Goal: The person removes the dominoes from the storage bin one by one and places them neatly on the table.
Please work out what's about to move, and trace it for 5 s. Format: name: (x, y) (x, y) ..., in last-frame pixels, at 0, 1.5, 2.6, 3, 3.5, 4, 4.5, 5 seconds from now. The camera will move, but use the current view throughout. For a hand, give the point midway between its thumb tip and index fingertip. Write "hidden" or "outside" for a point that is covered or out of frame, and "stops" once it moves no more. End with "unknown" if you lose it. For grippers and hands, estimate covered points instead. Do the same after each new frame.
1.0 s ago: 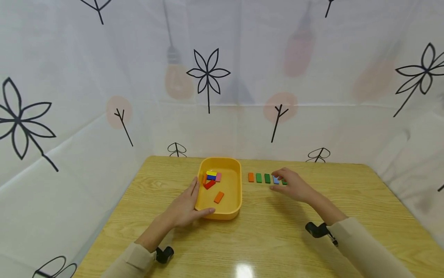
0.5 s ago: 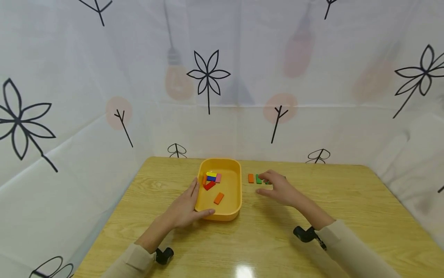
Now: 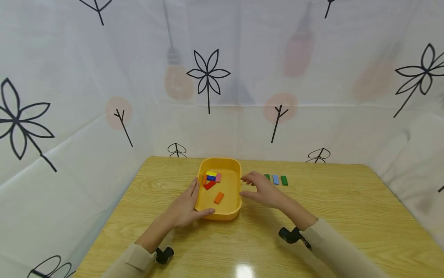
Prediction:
orange domino: (219, 198) (219, 198) (214, 194) (210, 192) (213, 190) (218, 187) (228, 184) (236, 183)
right hand: (247, 188) (222, 200) (216, 197) (213, 195) (215, 192) (222, 190) (230, 188) (239, 186)

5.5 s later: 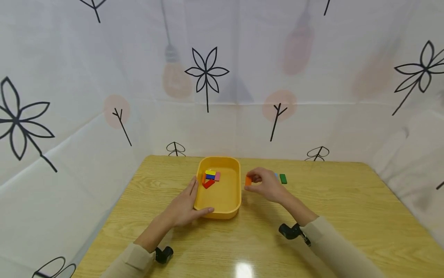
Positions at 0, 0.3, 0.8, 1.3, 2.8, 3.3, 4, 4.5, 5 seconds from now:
orange domino: (248, 181) (257, 181) (272, 179) (284, 178) (291, 177) stops
right hand: (252, 183) (261, 182) (276, 181) (289, 179) (298, 179) (299, 179) (300, 178) (284, 176) (262, 175)

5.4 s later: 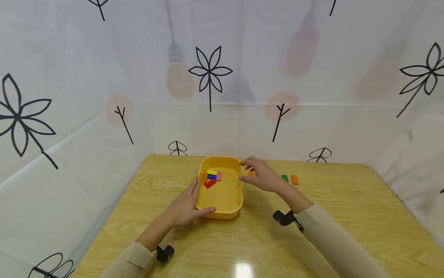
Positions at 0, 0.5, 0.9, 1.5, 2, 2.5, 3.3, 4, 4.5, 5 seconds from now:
orange domino: (205, 178) (205, 178) (205, 178) (205, 178) (206, 177) (206, 179) (206, 182) (206, 180) (209, 175) (215, 170)
right hand: (245, 172) (230, 167) (222, 166) (213, 173) (211, 180) (213, 179) (211, 185) (211, 183) (213, 177) (219, 173)

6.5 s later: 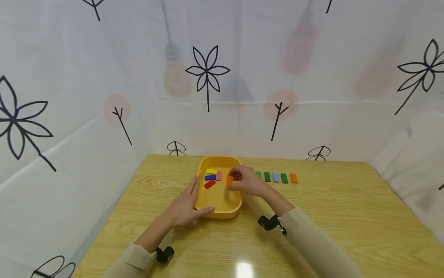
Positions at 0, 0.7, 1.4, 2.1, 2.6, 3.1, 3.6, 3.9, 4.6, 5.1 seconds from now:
orange domino: (230, 181) (246, 178) (254, 185) (252, 188) stops
right hand: (234, 183) (250, 180) (260, 187) (256, 190) (257, 190) (257, 188) (254, 182) (249, 182) (231, 189) (219, 189)

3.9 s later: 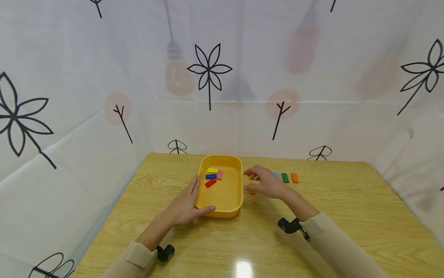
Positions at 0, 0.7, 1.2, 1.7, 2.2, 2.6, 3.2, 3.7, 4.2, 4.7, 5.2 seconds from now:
red domino: (211, 183) (211, 183) (211, 183) (211, 183) (210, 183) (208, 186) (208, 186) (207, 184) (213, 183) (218, 183) (228, 184)
right hand: (250, 182) (232, 188) (220, 189) (217, 187) (216, 187) (212, 191) (211, 191) (209, 188) (215, 187) (221, 185) (231, 187)

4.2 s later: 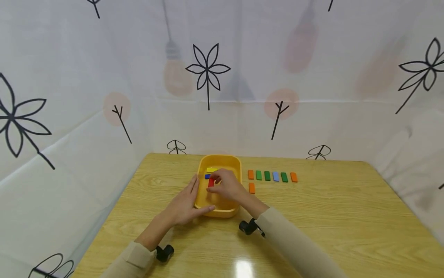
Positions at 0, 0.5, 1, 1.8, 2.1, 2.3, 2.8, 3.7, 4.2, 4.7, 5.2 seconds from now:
red domino: (212, 183) (217, 182) (227, 184) (247, 181) (254, 183) (258, 183) (262, 187) (260, 187) (260, 188) stops
right hand: (214, 187) (220, 185) (230, 187) (250, 183) (259, 185) (263, 186) (266, 189) (264, 190) (265, 189) (266, 183) (253, 181)

